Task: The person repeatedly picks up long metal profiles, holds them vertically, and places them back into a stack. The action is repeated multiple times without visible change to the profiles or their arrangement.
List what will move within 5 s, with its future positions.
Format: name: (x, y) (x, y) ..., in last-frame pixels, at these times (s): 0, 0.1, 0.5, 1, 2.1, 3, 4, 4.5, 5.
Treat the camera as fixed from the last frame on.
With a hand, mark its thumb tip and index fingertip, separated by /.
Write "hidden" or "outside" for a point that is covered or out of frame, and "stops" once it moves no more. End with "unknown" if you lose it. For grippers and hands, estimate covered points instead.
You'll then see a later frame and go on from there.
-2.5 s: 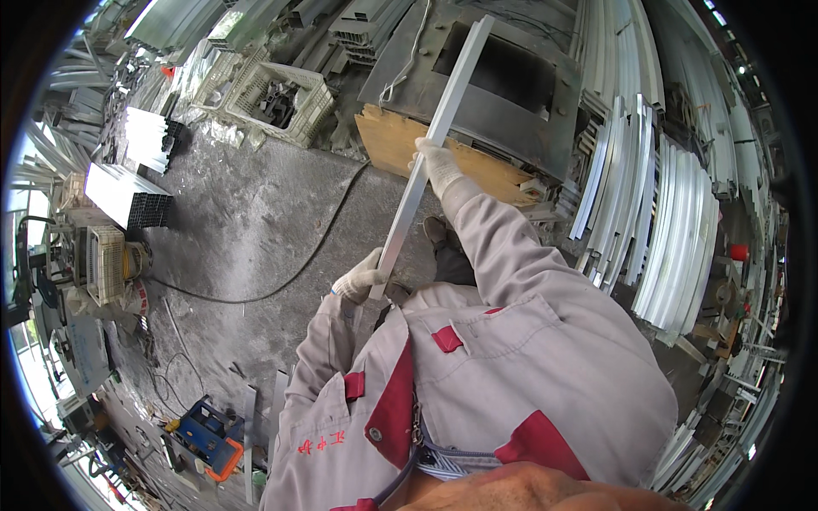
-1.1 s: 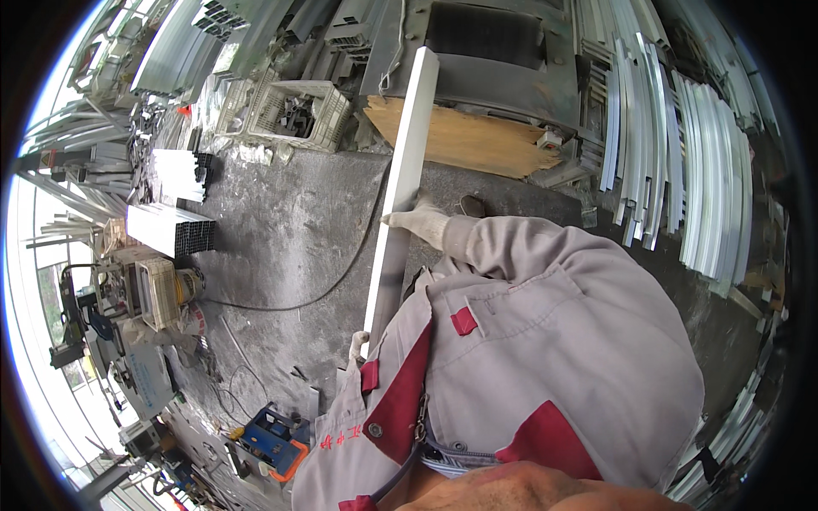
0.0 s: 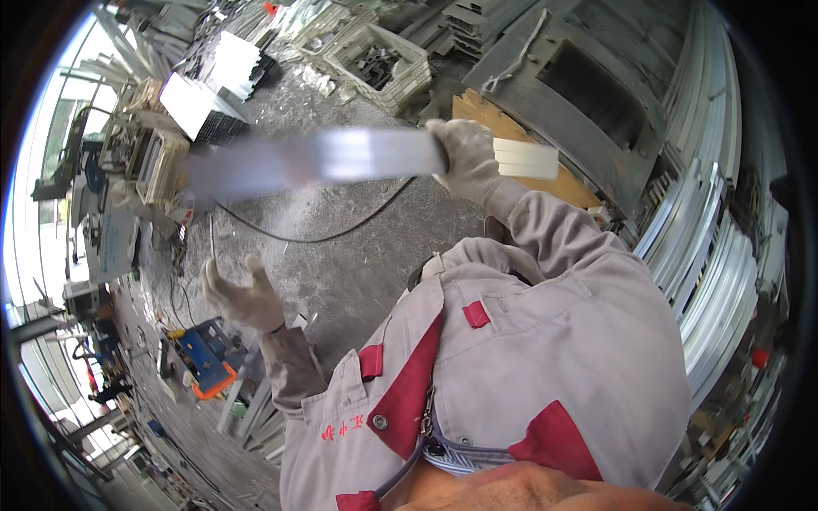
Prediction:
pair of long aluminum profiles: (415, 152) (398, 94) (495, 115) (531, 139) (519, 135) (512, 158) (572, 88) (533, 137) (513, 158)
left hand: (258, 251)/(223, 253) (300, 237)/(265, 230) (420, 236)/(403, 219) (474, 236)/(467, 230) (461, 240)/(457, 234) (444, 266)/(438, 262) (533, 160)/(523, 162) (473, 237)/(464, 231) (449, 261)/(445, 253)
right hand: (440, 159)/(429, 133) (421, 142)/(429, 108) (453, 116)/(459, 122) (501, 143)/(547, 146) (490, 145)/(527, 126) (472, 174)/(516, 157) (552, 80)/(577, 70) (502, 145)/(537, 126) (480, 171)/(516, 151)

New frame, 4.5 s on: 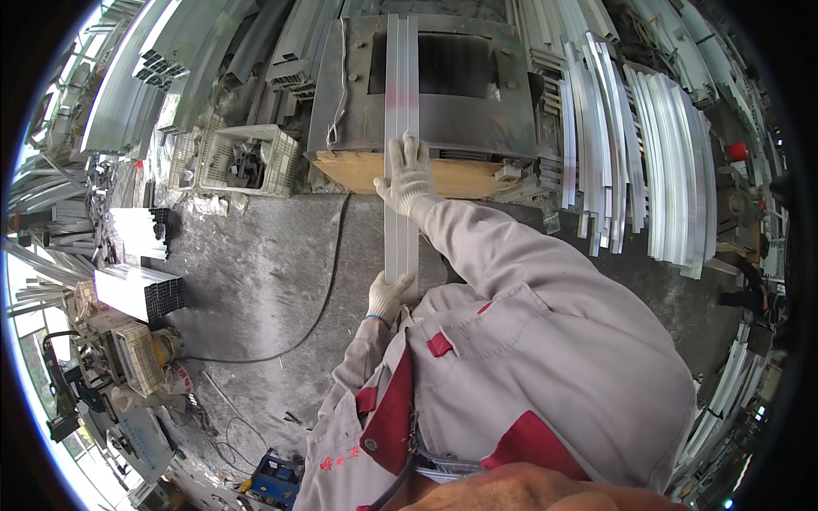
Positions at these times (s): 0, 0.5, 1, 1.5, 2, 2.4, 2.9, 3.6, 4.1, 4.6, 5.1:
pair of long aluminum profiles: (401, 151) (395, 185) (397, 195) (392, 146) (392, 85) (391, 122) (394, 157) (391, 190) (386, 176) (397, 89) (394, 113)
left hand: (410, 273)/(402, 271) (405, 308)/(399, 301) (407, 320)/(398, 315) (400, 268)/(394, 265) (401, 181)/(393, 188) (402, 234)/(394, 235) (405, 275)/(397, 271) (402, 308)/(396, 302) (388, 305)/(392, 299) (406, 218)/(369, 210) (414, 239)/(373, 231)
right hand: (379, 180)/(398, 139) (375, 218)/(394, 176) (377, 229)/(392, 189) (371, 169)/(386, 130) (373, 91)/(386, 63) (372, 134)/(387, 100) (374, 175)/(389, 135) (371, 215)/(387, 174) (366, 191)/(385, 149) (388, 89)/(410, 55) (374, 125)/(380, 88)

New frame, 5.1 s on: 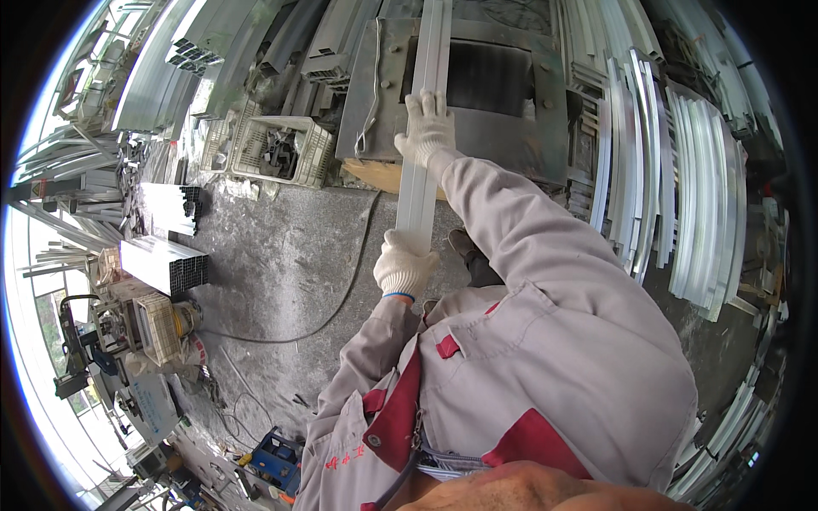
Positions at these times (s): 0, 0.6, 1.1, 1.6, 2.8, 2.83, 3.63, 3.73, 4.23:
pair of long aluminum profiles: (424, 125) (418, 181) (413, 192) (424, 84) (413, 212) (413, 213) (437, 148) (440, 136) (435, 170)
left hand: (434, 255)/(395, 242) (420, 318)/(388, 304) (416, 332)/(387, 322) (435, 201)/(395, 186) (409, 339)/(382, 326) (406, 341)/(381, 329) (425, 266)/(452, 257) (437, 239)/(456, 237) (424, 279)/(443, 270)
right hand: (404, 135)/(412, 97) (393, 209)/(406, 167) (385, 245)/(397, 202) (401, 89)/(412, 57) (386, 256)/(397, 214) (386, 260)/(397, 218) (420, 119)/(448, 95) (422, 111)/(455, 80) (420, 155)/(448, 118)

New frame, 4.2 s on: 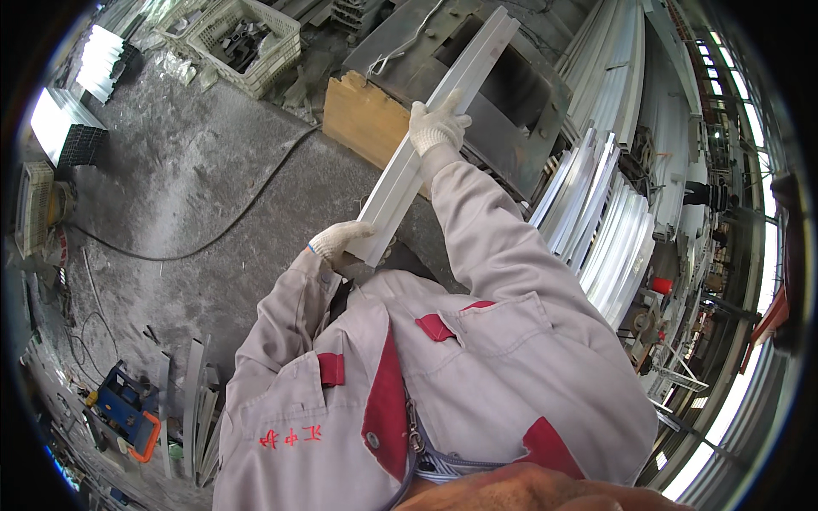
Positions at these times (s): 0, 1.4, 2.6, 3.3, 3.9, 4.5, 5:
pair of long aluminum profiles: (432, 130) (406, 128) (437, 95) (397, 156) (358, 196) stops
left hand: (372, 230)/(384, 229) (326, 241)/(353, 243) (377, 221)/(344, 184) (339, 287)/(304, 251) (296, 327)/(266, 295) (271, 307)/(272, 294) (287, 312)/(294, 296)
right hand: (422, 109)/(466, 94) (389, 106)/(434, 93) (411, 89)/(438, 65) (367, 150)/(399, 120) (337, 203)/(374, 172) (330, 217)/(333, 219) (333, 217)/(335, 220)

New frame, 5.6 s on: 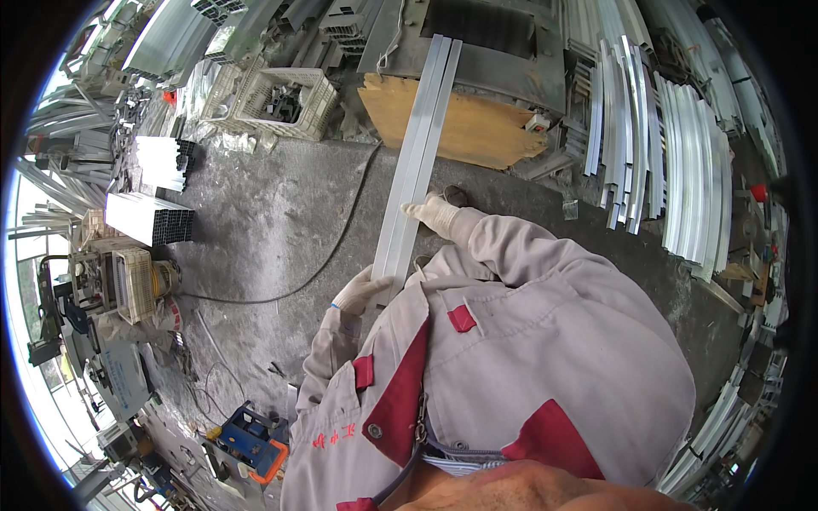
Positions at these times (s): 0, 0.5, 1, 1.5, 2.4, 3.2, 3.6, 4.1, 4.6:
pair of long aluminum profiles: (417, 160) (423, 147) (435, 71) (441, 49) (427, 125) (444, 47) (433, 65) (428, 105) (424, 122)
left hand: (392, 280)/(396, 268) (405, 274)/(402, 262) (429, 168)/(421, 168) (440, 128)/(431, 130) (416, 254)/(412, 244) (441, 126)/(433, 130) (431, 163)/(420, 166) (420, 220)/(413, 217) (413, 249)/(409, 244)
right hand: (399, 210)/(413, 191) (400, 162)/(427, 120) (418, 66)/(437, 41) (426, 40)/(442, 20) (405, 150)/(423, 115) (429, 39)/(444, 18) (416, 66)/(431, 40) (409, 113)/(427, 81) (403, 142)/(421, 108)

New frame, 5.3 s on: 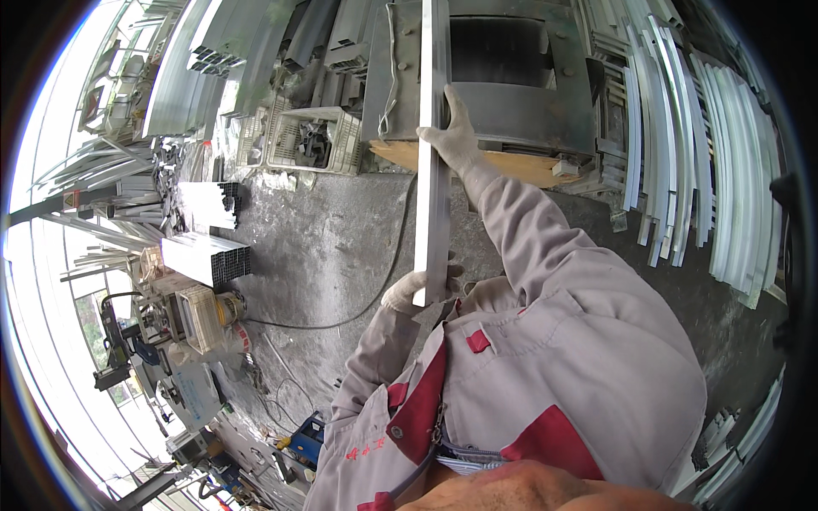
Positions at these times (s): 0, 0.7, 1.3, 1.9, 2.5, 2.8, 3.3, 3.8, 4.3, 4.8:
pair of long aluminum profiles: (433, 143) (434, 113) (441, 175) (440, 129) (443, 103) (449, 140) (448, 172) (448, 159) (453, 76) (463, 150)
left hand: (423, 274)/(447, 259) (451, 249)/(413, 234) (445, 314)/(414, 295) (454, 274)/(422, 259) (464, 237)/(426, 222) (462, 281)/(431, 265) (461, 308)/(430, 294) (463, 290)/(432, 272) (469, 172)/(436, 155) (476, 263)/(449, 244)
right hand: (421, 130)/(448, 89) (416, 125)/(427, 85) (422, 205)/(431, 162) (421, 158)/(430, 115) (426, 112)/(432, 76) (430, 161)/(436, 121) (429, 200)/(437, 159) (431, 176)/(439, 132) (436, 55)/(443, 22) (449, 136)/(454, 95)

